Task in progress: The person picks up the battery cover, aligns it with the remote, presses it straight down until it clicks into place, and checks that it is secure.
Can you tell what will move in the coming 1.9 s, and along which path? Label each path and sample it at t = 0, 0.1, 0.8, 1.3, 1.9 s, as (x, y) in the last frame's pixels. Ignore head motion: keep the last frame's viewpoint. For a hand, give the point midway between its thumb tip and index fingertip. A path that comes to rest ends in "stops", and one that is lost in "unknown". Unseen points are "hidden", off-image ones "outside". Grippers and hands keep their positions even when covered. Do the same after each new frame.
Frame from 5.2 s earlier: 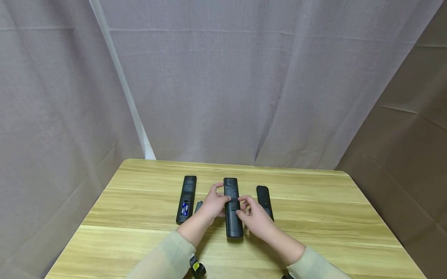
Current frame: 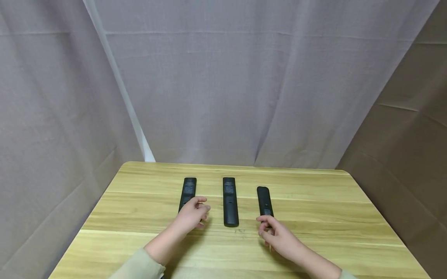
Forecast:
left hand: (216, 202) (214, 202) (200, 199) (193, 194) (189, 191)
right hand: (264, 224) (263, 224) (254, 223) (246, 219) (222, 209)

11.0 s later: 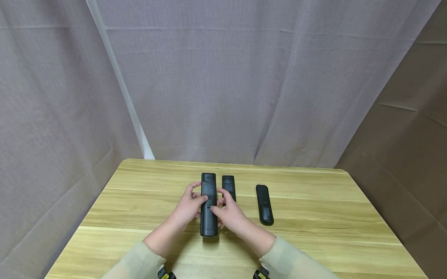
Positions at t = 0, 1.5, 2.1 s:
long black remote control: (209, 205) (195, 199) (193, 198)
black battery cover: (209, 218) (194, 210) (193, 208)
left hand: (211, 188) (201, 185) (200, 186)
right hand: (221, 196) (261, 210) (268, 213)

